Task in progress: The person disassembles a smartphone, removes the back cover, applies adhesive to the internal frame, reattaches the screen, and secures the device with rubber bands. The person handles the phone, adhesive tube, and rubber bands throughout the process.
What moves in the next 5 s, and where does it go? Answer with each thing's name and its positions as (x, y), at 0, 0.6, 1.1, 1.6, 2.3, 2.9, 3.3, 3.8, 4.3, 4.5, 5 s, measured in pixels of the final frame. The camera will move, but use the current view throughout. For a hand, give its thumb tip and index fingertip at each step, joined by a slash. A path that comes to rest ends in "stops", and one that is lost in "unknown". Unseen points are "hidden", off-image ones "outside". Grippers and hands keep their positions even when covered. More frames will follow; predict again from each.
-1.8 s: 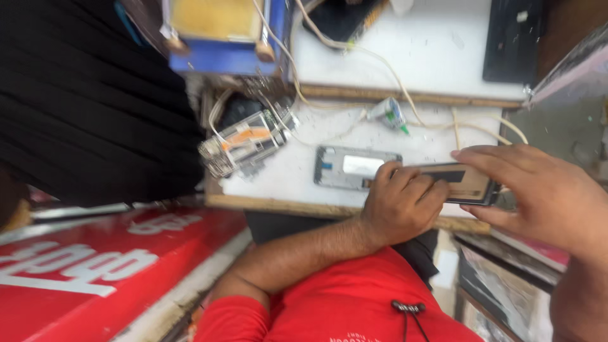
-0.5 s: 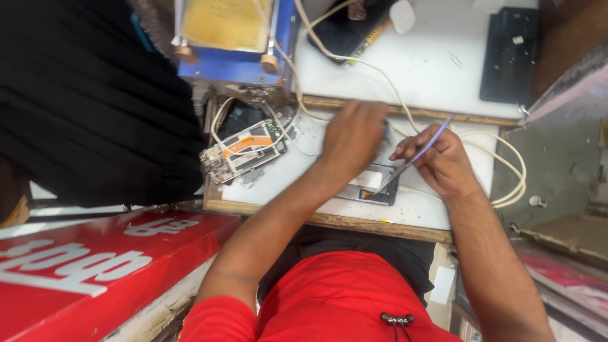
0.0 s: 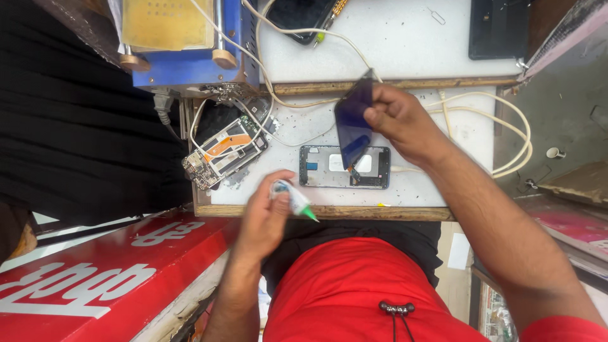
black phone display panel: (354, 119) (343, 113) (339, 111) stops
white adhesive tube with green nozzle: (293, 199) (370, 182) (381, 174) (380, 163) (380, 168) (380, 172) (374, 176) (372, 183) (371, 181) (370, 185) (369, 192)
left hand: (287, 193)/(293, 179) (365, 190)/(363, 171) (360, 182)/(372, 169) (363, 169)/(372, 159) (359, 175)/(372, 163) (357, 181)/(372, 168) (352, 183)/(367, 173) (349, 192)/(365, 180) (347, 191)/(363, 176) (347, 193)/(364, 180) (348, 199)/(363, 187)
right hand: (364, 114)/(358, 110) (358, 109)/(341, 100) (356, 107)/(341, 100) (353, 109)/(338, 104) (352, 109)/(341, 106) (352, 109)/(337, 102) (350, 108)/(337, 104) stops

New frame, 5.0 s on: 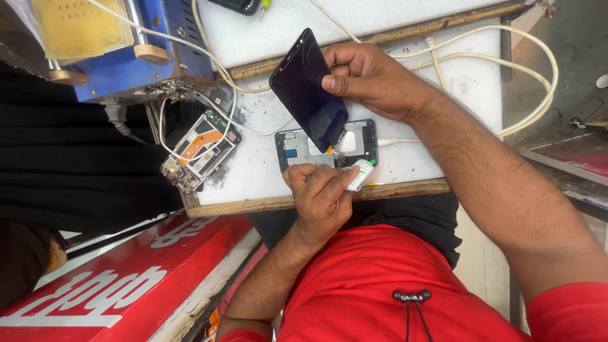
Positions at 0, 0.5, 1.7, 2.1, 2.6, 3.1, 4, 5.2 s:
black phone display panel: (308, 90) (310, 89) (313, 94) (315, 94) (318, 99) (324, 102) (325, 104) (329, 102)
white adhesive tube with green nozzle: (359, 175) (357, 181) (347, 183) (339, 183) (327, 184) (317, 185) (312, 183) (289, 189)
left hand: (344, 183)/(355, 169) (342, 189)/(352, 175) (331, 192)/(342, 176) (327, 189)/(336, 177) (317, 188)/(324, 178) (302, 191)/(312, 180) (308, 186)/(307, 175) (287, 193)/(283, 182)
right hand: (324, 85)/(316, 81) (327, 84)/(320, 80) (332, 88)/(320, 81) (332, 88)/(319, 81) (336, 86)/(335, 91) (343, 87)/(336, 81) (340, 85)/(334, 79) (339, 91)/(331, 92)

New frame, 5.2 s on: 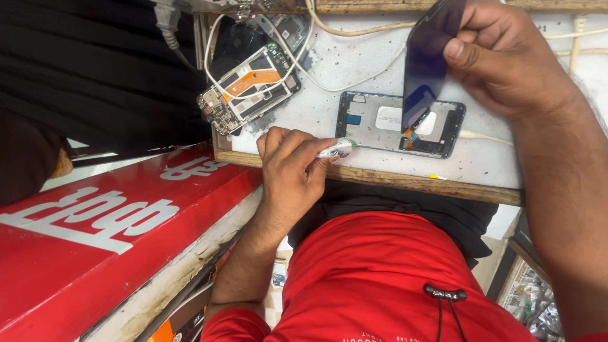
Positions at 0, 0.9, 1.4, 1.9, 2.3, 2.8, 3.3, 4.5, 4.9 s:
black phone display panel: (427, 59) (443, 60) (442, 58) (444, 57) (442, 63) (440, 89) (405, 126) (405, 134) (412, 133)
blue smartphone body: (400, 123) (400, 123) (400, 123) (400, 123) (400, 123) (400, 123) (404, 127) (407, 133) (412, 134)
white adhesive tube with green nozzle: (335, 149) (319, 144) (320, 128) (322, 110) (327, 70) outside hidden hidden hidden
left hand: (331, 153)/(333, 140) (315, 150)/(316, 136) (318, 132)/(316, 120) (320, 119)/(318, 104) (329, 84)/(308, 53) outside (344, 123)/(330, 70) (376, 173)/(392, 105) (376, 167)/(401, 113)
right hand: (450, 48)/(434, 47) (464, 47)/(456, 48) (462, 49)/(450, 43) (462, 53)/(451, 49) (466, 59)/(454, 55) (464, 71)/(445, 65) (443, 117)/(440, 62) (427, 171)/(441, 110) (427, 170)/(439, 107)

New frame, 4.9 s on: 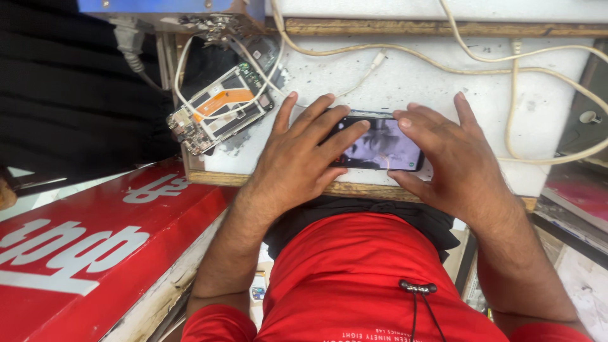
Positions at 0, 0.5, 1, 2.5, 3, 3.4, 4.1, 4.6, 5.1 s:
black phone display panel: (375, 143) (374, 138) (374, 137) (369, 143) (370, 141) (373, 137) (365, 175) (359, 146) (343, 155)
blue smartphone body: (375, 143) (371, 139) (371, 138) (373, 142) (373, 141) (372, 138) (364, 172) (365, 142) (349, 149)
left hand: (345, 176)/(364, 124) (342, 175)/(353, 122) (342, 173)/(354, 119) (327, 152)/(310, 104) (327, 169)/(313, 111) (347, 154)/(313, 92) (338, 173)/(295, 134) (365, 171)/(359, 137) (350, 170)/(346, 143)
right hand: (391, 176)/(397, 119) (440, 174)/(454, 141) (409, 188)/(420, 155) (411, 194)/(419, 163) (418, 189)/(423, 159) (410, 163)/(434, 121) (406, 183)/(415, 168) (411, 173)/(419, 160) (396, 188)/(403, 167)

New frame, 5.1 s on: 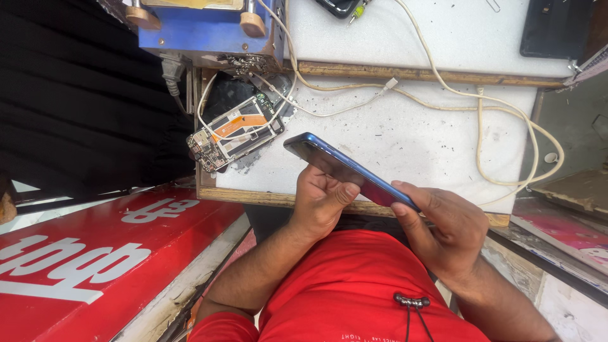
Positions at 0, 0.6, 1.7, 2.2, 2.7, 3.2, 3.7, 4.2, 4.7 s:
black phone display panel: (348, 173) (403, 129) (357, 152) (269, 175) (322, 168) (317, 166) (314, 166) (308, 170) (315, 173)
blue smartphone body: (351, 169) (403, 129) (357, 152) (269, 175) (322, 168) (317, 166) (314, 166) (308, 170) (315, 173)
white charging cable: (534, 147) (457, 170) (457, 166) (429, 177) (404, 186) (398, 185) (391, 184) (383, 178) (386, 180)
left hand: (353, 186)/(350, 163) (391, 169)/(388, 144) (275, 178)/(262, 159) (276, 181)/(274, 142) (322, 172)/(321, 145) (320, 168)/(316, 134) (318, 167)/(317, 138) (313, 170)/(312, 140) (319, 173)/(320, 147)
right hand: (394, 203)/(401, 185) (411, 188)/(398, 157) (349, 196)/(348, 175) (487, 122)/(489, 118) (541, 86)/(525, 102) (512, 49)/(505, 69) outside outside outside

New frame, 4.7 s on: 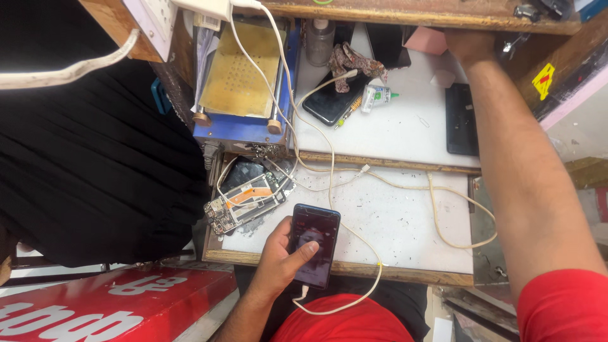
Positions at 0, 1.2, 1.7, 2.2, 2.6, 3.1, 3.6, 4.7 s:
black phone display panel: (313, 245) (298, 240) (326, 233) (324, 237) (326, 241) (361, 263) (355, 288) (351, 226)
blue smartphone body: (313, 245) (298, 240) (326, 233) (324, 237) (326, 241) (361, 263) (355, 288) (352, 222)
bunch of colored rubber bands: hidden (424, 87) (366, 202) stops
red rubber band: hidden hidden (379, 184) (379, 184) (380, 187) (381, 227) (381, 243) (353, 216)
white charging cable: (369, 246) (364, 243) (384, 257) (381, 256) (379, 258) (329, 211) (330, 216) (333, 190)
left hand: (316, 244)/(316, 224) (303, 238)/(300, 211) (330, 233)/(326, 215) (327, 238)/(323, 221) (328, 244)/(325, 223) (354, 259)/(366, 231) (359, 285)/(363, 266) (346, 230)/(334, 217)
right hand: (448, 6)/(449, 1) (430, 90)/(426, 90) (418, 206)/(417, 187) (394, 197)/(387, 190) (389, 190)/(389, 185) (381, 229)/(376, 234) (446, 225)/(398, 246) (354, 257)/(361, 244)

